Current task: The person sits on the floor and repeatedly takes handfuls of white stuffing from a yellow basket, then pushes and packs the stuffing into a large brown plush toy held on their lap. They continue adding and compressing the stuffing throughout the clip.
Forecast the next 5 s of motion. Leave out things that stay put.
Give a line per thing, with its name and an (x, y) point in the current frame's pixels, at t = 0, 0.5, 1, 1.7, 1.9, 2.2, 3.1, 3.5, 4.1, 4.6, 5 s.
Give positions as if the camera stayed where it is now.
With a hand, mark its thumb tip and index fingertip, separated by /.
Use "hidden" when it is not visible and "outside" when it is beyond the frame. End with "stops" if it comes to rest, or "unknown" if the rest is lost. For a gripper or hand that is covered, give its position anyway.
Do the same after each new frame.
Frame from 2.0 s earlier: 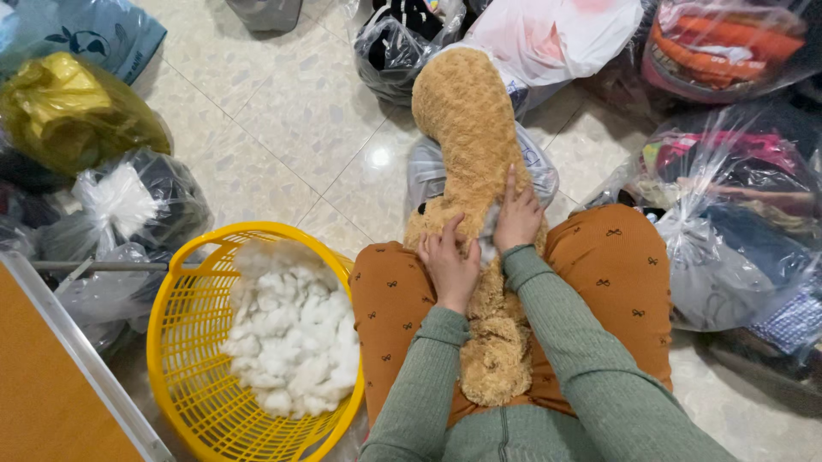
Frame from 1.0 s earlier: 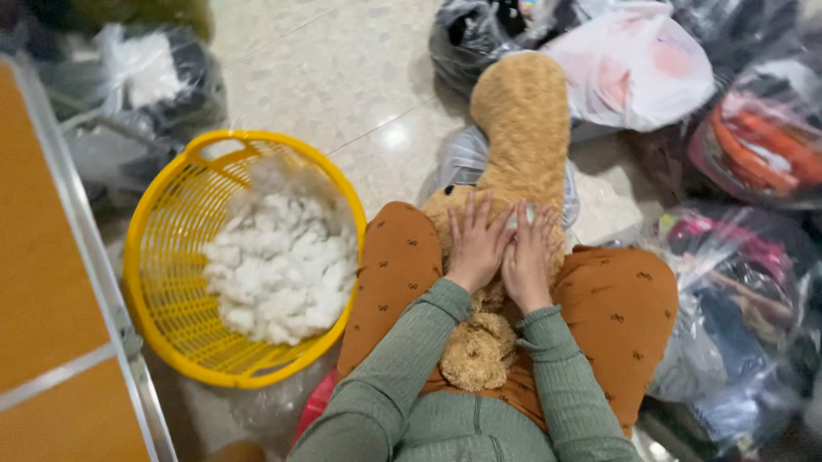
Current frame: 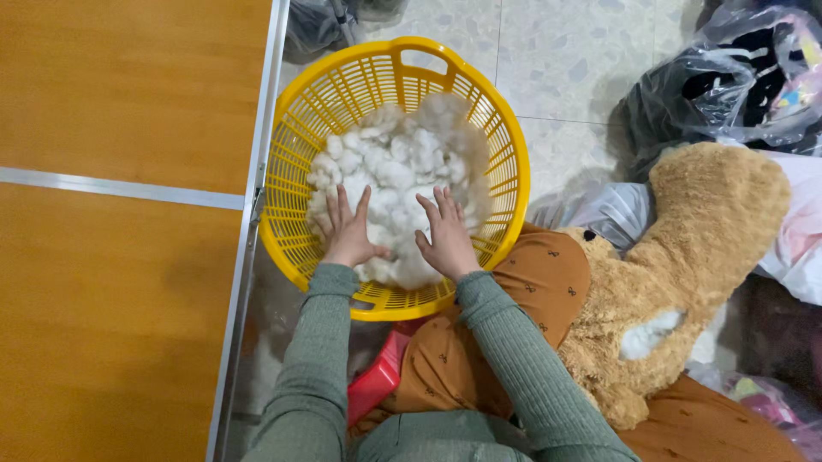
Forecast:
clump of white stuffing: hidden (402, 235) (396, 229) (556, 252) (664, 344) (648, 403) (657, 445) stops
left hand: (389, 256)/(366, 187) (386, 247)/(402, 226) (385, 236)/(388, 216) (544, 290)/(571, 271) (626, 371)/(673, 372) (599, 429)/(628, 428) (725, 347)/(745, 303) (680, 378)/(715, 334) (706, 346)/(747, 302) (686, 336)/(753, 293) (688, 338)/(744, 292)
right hand: (416, 234)/(419, 193) (424, 259)/(416, 218) (411, 264)/(410, 228) (559, 332)/(574, 303) (630, 439)/(665, 407) outside/(622, 455) (707, 370)/(721, 369) (701, 373)/(710, 371) (705, 383)/(707, 374) (689, 347)/(703, 350) (695, 352)/(691, 347)

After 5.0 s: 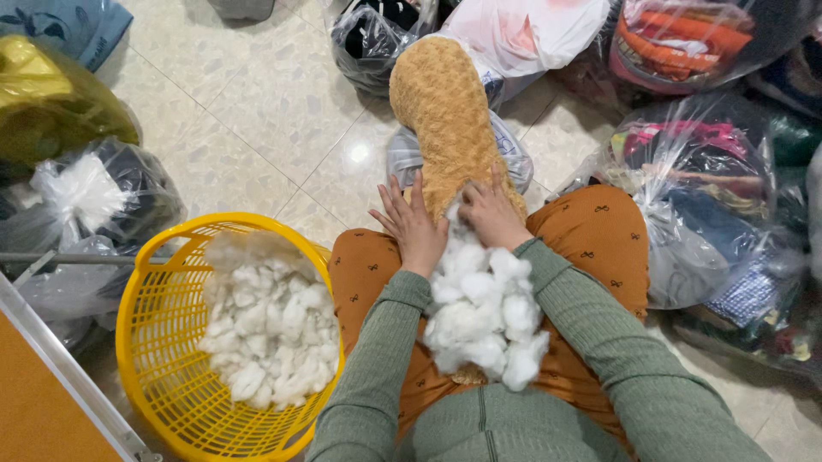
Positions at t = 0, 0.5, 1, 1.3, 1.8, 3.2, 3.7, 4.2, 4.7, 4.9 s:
brown plush toy: (455, 177) (453, 176) (454, 172) (454, 177) (460, 177) (457, 161) (454, 162) (452, 160) (450, 154) (448, 153)
clump of white stuffing: (483, 314) (483, 314) (483, 314) (483, 314) (476, 312) (470, 232) (481, 260) (486, 263) (476, 262) (477, 262)
left hand: (447, 220)/(417, 172) (444, 225)/(417, 176) (443, 224)/(418, 176) (442, 224)/(414, 178) (444, 226)/(403, 188) (409, 191)/(393, 158) (419, 217)/(417, 182) (427, 213)/(420, 185) (435, 173)/(401, 143) (426, 185)/(394, 145)
right hand: (471, 215)/(467, 214) (468, 191)/(447, 172) (455, 180)/(448, 172) (477, 203)/(465, 176) (484, 336)/(495, 318) (506, 236)/(490, 206) (509, 260)/(482, 215) (473, 252)/(468, 207) (474, 243)/(468, 230) (491, 213)/(476, 199)

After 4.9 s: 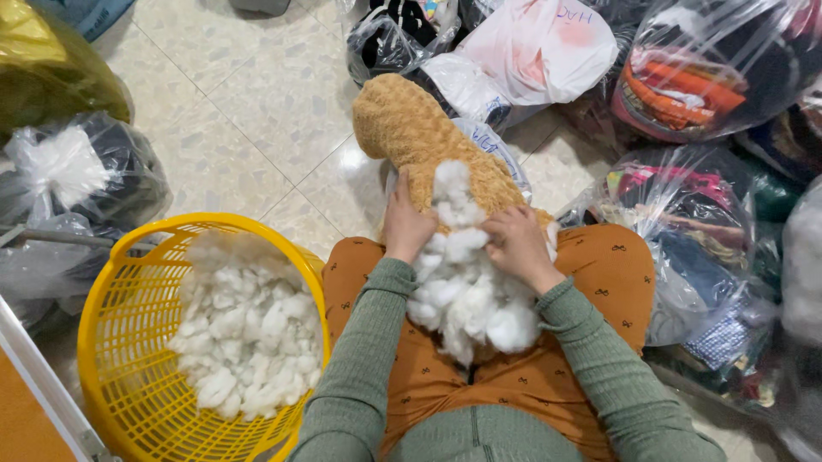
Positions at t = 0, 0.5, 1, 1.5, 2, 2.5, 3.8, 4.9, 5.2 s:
clump of white stuffing: (473, 293) (473, 305) (473, 305) (473, 305) (473, 305) (473, 305) (473, 305) (473, 305) (480, 312)
left hand: (430, 209)/(402, 166) (426, 218)/(398, 165) (423, 194)/(385, 165) (413, 189)/(383, 168) (409, 191)/(384, 172) (406, 192)/(383, 173) (442, 203)/(417, 173) (447, 237)/(443, 202) (446, 224)/(443, 199)
right hand: (491, 245)/(478, 230) (454, 211)/(445, 153) (452, 216)/(452, 198) (446, 232)/(456, 237) (435, 257)/(462, 262) (458, 221)/(460, 221) (461, 220)/(463, 220) (494, 227)/(484, 221) (524, 272)/(525, 218)

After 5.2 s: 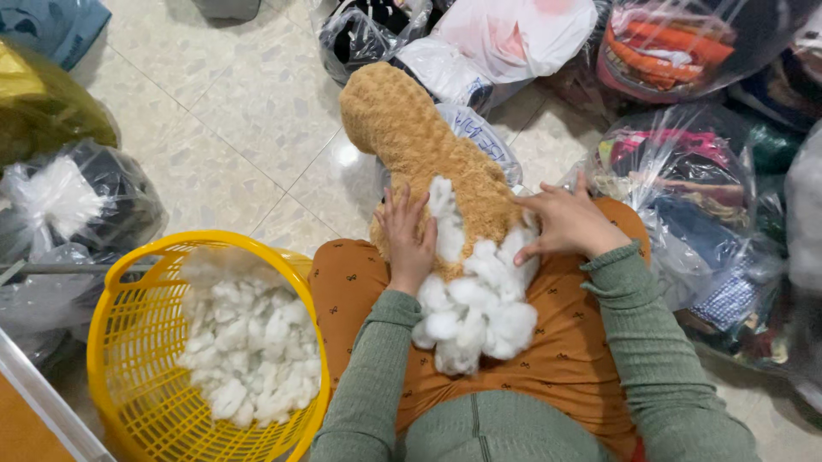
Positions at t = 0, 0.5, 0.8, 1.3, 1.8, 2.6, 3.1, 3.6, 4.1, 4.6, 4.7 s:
clump of white stuffing: (478, 303) (474, 305) (470, 320) stops
left hand: (433, 218)/(428, 193) (427, 217)/(423, 196) (427, 217)/(417, 193) (434, 231)/(409, 190) (413, 231)/(396, 184) (414, 229)/(380, 185) (430, 225)/(379, 185) (424, 242)/(389, 185) (438, 248)/(426, 179) (449, 240)/(437, 195) (446, 254)/(446, 220)
right hand: (518, 258)/(514, 201) (489, 210)/(488, 203) (451, 210)/(452, 162) (480, 266)/(447, 216) (427, 245)/(423, 237) (448, 235)/(445, 229) (442, 218)/(436, 188) (454, 222)/(490, 152) (471, 210)/(494, 144) (470, 218)/(494, 151) (470, 219)/(494, 152)

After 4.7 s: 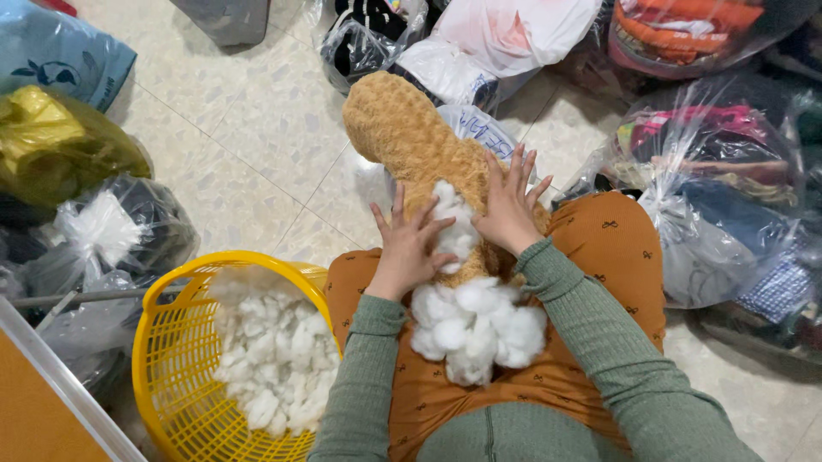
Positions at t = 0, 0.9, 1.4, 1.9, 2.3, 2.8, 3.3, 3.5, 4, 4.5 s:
left hand: (453, 259)/(450, 225) (431, 221)/(424, 201) (448, 237)/(406, 184) (437, 219)/(386, 185) (439, 220)/(390, 186) (480, 258)/(426, 191) (449, 243)/(411, 184) (448, 246)/(409, 185) (457, 232)/(400, 188) (449, 225)/(390, 189)
right hand: (476, 221)/(493, 151) (468, 231)/(490, 158) (484, 222)/(489, 167) (482, 308)/(465, 272) (479, 272)/(483, 259) (460, 227)/(470, 219) (467, 244)/(467, 212) (457, 236)/(474, 173) (484, 225)/(486, 165) (454, 220)/(487, 154)

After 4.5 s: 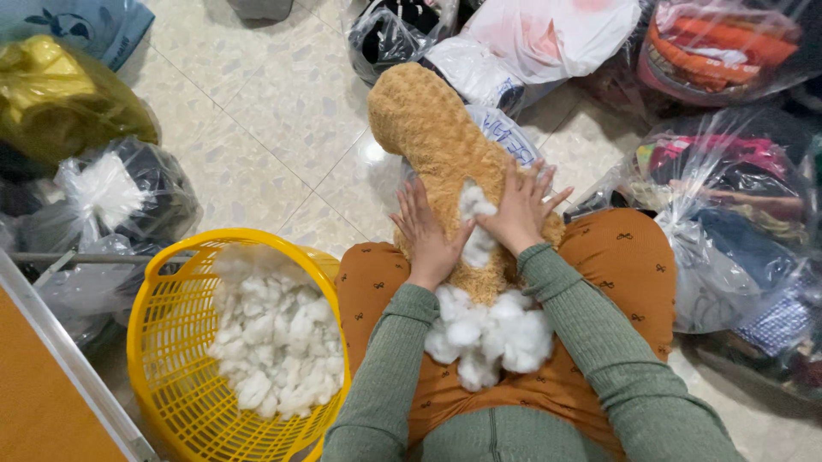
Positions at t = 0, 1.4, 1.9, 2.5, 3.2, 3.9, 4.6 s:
left hand: (470, 223)/(415, 181) (458, 225)/(412, 185) (458, 222)/(414, 181) (447, 212)/(402, 187) (432, 206)/(383, 190) (471, 226)/(427, 186) (469, 228)/(426, 187)
right hand: (473, 219)/(514, 155) (512, 210)/(522, 157) (503, 232)/(516, 166) (476, 253)/(471, 228) (478, 314)/(472, 296) (485, 233)/(490, 231) (488, 218)/(514, 172)

